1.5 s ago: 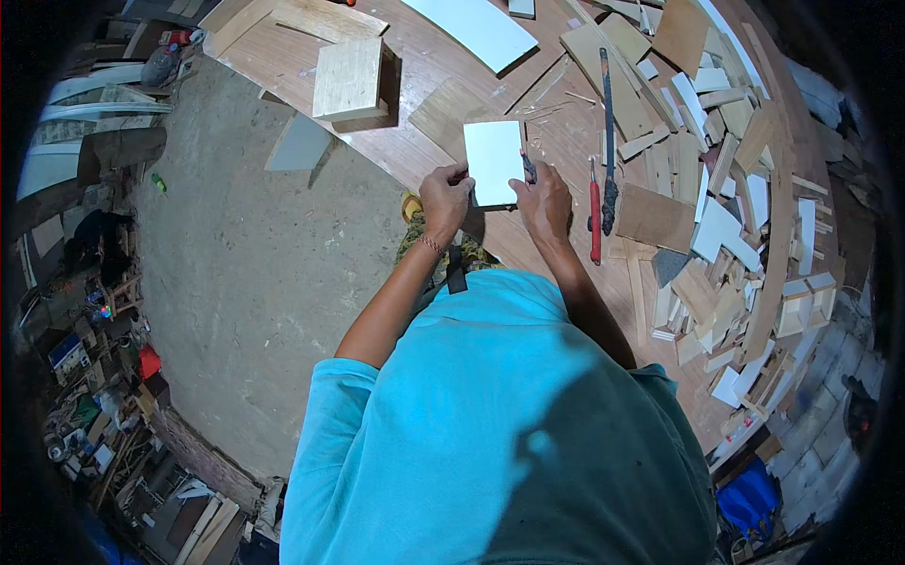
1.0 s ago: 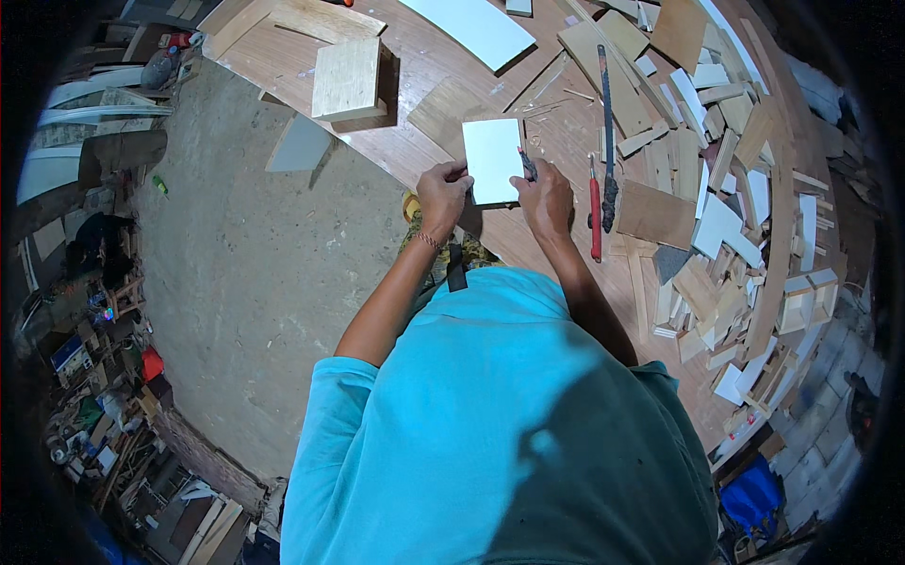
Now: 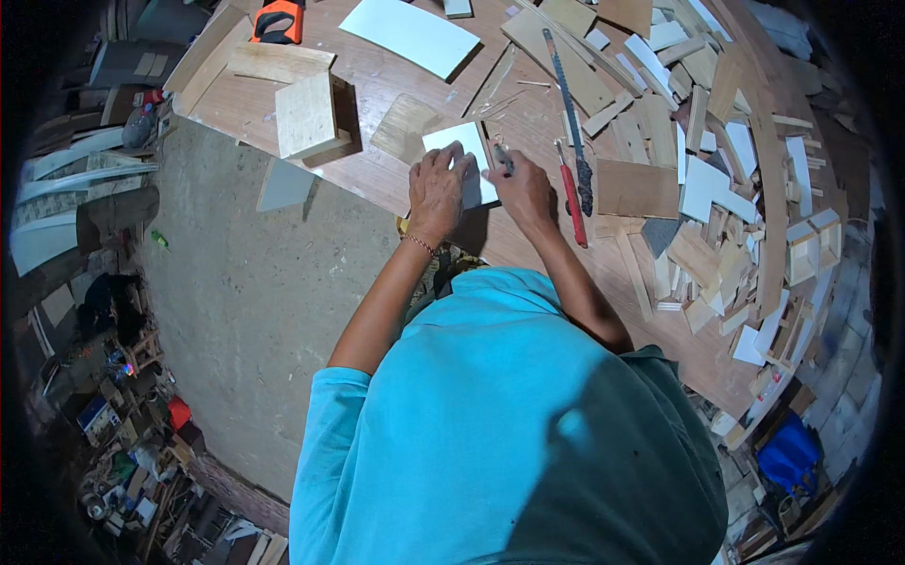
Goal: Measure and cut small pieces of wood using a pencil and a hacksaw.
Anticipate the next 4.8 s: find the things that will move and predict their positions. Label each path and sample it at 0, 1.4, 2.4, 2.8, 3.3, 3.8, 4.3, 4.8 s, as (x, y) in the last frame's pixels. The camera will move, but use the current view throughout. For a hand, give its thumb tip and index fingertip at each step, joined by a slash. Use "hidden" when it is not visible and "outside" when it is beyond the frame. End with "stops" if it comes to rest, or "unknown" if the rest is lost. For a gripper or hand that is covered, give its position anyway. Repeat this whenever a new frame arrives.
dark pencil: (503, 158) (525, 153) (522, 172) (505, 128) (529, 183) (503, 102) (505, 118) (525, 208)
left hand: (452, 185)/(469, 158) (462, 183)/(475, 149) (468, 191)/(475, 148) (468, 194)/(474, 149) (469, 189)/(475, 147) (472, 195)/(476, 150) (472, 194)/(476, 149) (467, 188)/(474, 146)
right hand: (490, 178)/(503, 171) (498, 155)/(500, 157) (501, 177)/(508, 187) (481, 134)/(492, 142) (508, 188)/(516, 196) (481, 110)/(491, 116) (488, 127)/(498, 139) (508, 207)/(515, 212)

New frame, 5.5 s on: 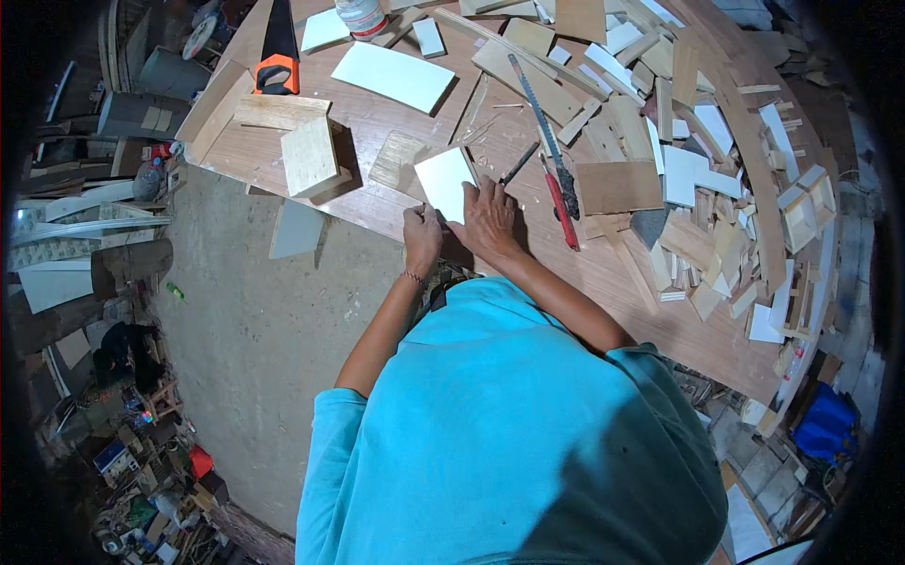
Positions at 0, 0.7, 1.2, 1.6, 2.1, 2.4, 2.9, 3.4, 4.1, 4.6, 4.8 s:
small white rectangular board: (450, 185) (469, 168) (505, 136) stops
small brown plywood board: hidden (441, 191) (445, 174) (448, 170) (442, 176) (429, 174) (431, 176) (425, 170) (416, 162) (427, 173) (428, 173)
red utility knife: (559, 207) (559, 207) (554, 198) (550, 192) (534, 190) (533, 220) (502, 208) (497, 219) (490, 215) (473, 197) (470, 196)
left hand: (430, 207)/(425, 208) (445, 221)/(443, 227) (439, 207)/(436, 210) (439, 211)/(433, 196) (429, 216)/(423, 198) (426, 215)/(421, 201) (408, 176)/(366, 154) unknown
right hand: (457, 219)/(472, 185) (474, 210)/(494, 158) (544, 182)/(551, 171) (551, 189)/(550, 188) (530, 186)/(535, 184) (501, 203)/(511, 199) (470, 192)/(478, 185) (472, 198)/(471, 198) (477, 205)/(487, 196) (471, 201)/(483, 203) (469, 201)/(481, 202)

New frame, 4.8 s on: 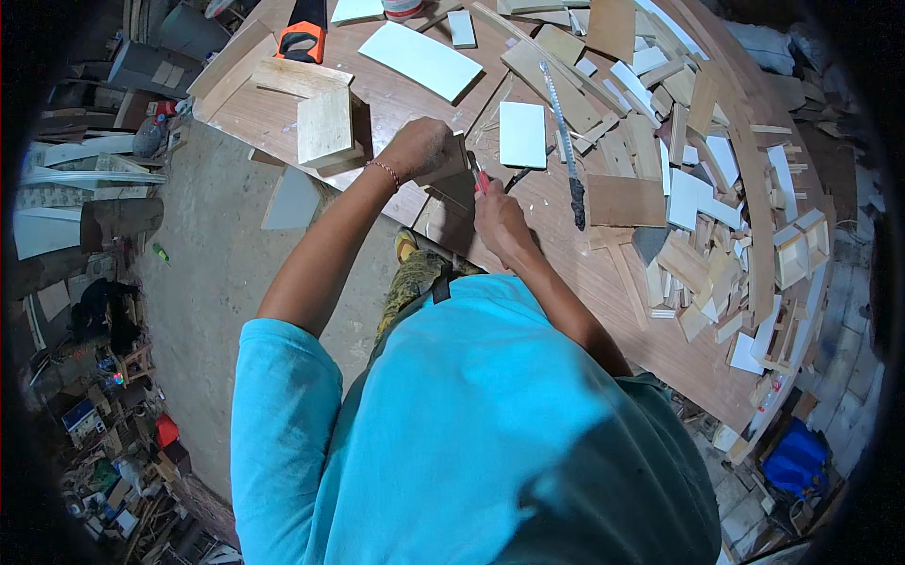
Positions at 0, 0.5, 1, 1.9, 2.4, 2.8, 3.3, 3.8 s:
small brown plywood board: (443, 160) (447, 162) (450, 166) (454, 169) (458, 175) (454, 163) (453, 162) (457, 169)

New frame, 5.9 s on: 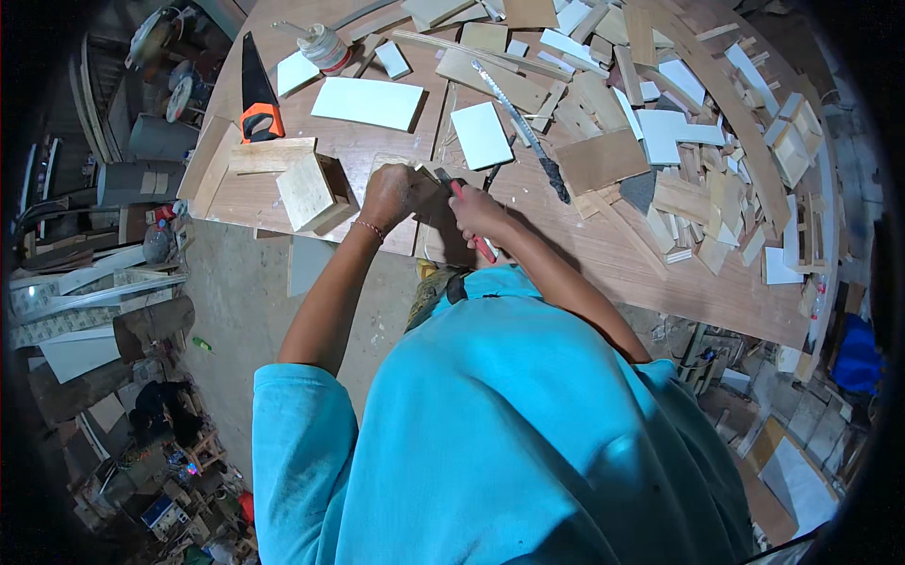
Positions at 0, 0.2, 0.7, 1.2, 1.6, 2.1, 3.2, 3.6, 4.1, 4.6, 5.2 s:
small brown plywood board: (424, 188) (429, 189) (436, 201) (434, 199) (423, 190) (432, 198) (406, 174) (411, 177) (426, 190) (436, 200) (429, 194)
red utility knife: (465, 212) (453, 196) (457, 194) (455, 193) (450, 191) hidden (455, 187) (448, 186) hidden hidden hidden
left hand: (420, 188)/(414, 187) (416, 186)/(410, 185) (428, 191)/(417, 192) (426, 189)/(421, 190) (417, 178)/(409, 179) (423, 188)/(414, 187) (402, 169)/(396, 161) (405, 174)/(400, 168) (418, 177)/(408, 179) (425, 191)/(417, 191) (416, 184)/(408, 186)
right hand: (448, 201)/(458, 209) (455, 205)/(466, 203) (459, 204)/(465, 201) (458, 207)/(465, 201) (456, 204)/(461, 196) (454, 204)/(460, 197) (454, 196)/(468, 197) (447, 196)/(460, 196) (454, 197)/(460, 191) (457, 202)/(461, 199) (451, 197)/(454, 197)

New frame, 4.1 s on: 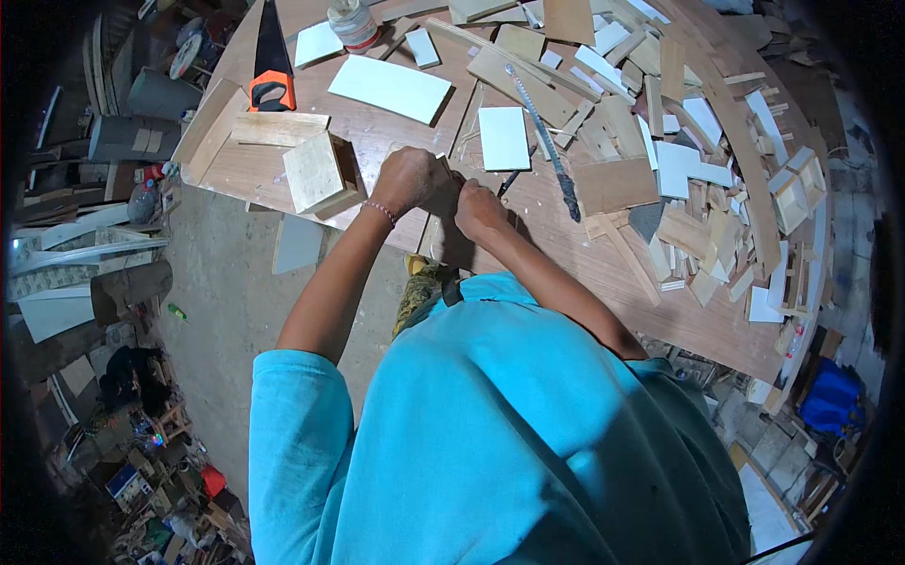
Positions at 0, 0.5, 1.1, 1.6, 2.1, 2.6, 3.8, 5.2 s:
small brown plywood board: (443, 189) (452, 201) (445, 194) (426, 178) (437, 185) (449, 197) (448, 193) (430, 188)
red utility knife: hidden hidden hidden (456, 180) hidden hidden hidden (489, 200)
left hand: (437, 176)/(425, 176) (442, 190)/(433, 190) (433, 182)/(425, 183) (419, 164)/(413, 161) (429, 171)/(419, 171) (432, 180)/(428, 181) (434, 172)/(425, 174) (430, 140)/(428, 146)

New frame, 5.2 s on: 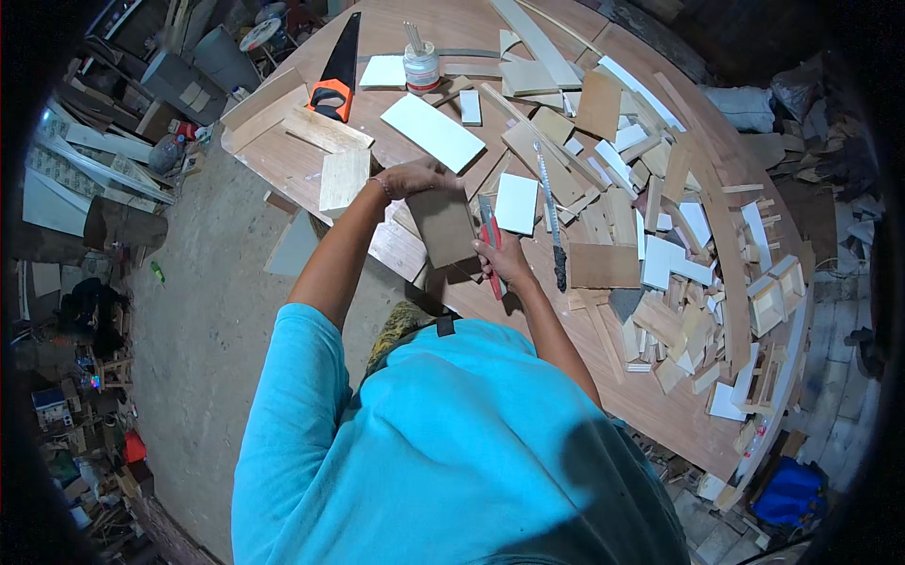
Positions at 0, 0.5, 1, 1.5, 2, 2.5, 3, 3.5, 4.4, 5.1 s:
small brown plywood board: (444, 226) (449, 208) (446, 223) (439, 222) (428, 201) (437, 211) (444, 218) (444, 220) stops
red utility knife: (491, 251) (490, 244) (481, 260) (482, 246) (480, 259) (471, 238) (471, 242) hidden hidden hidden
left hand: (458, 183)/(453, 189) (416, 141)/(439, 169) (434, 230)/(433, 223) (425, 209)/(439, 194) (435, 188)/(438, 179) (441, 203)/(447, 196) (446, 205)/(448, 202) (445, 206)/(444, 205) (448, 207)/(444, 204) (442, 206)/(436, 200)

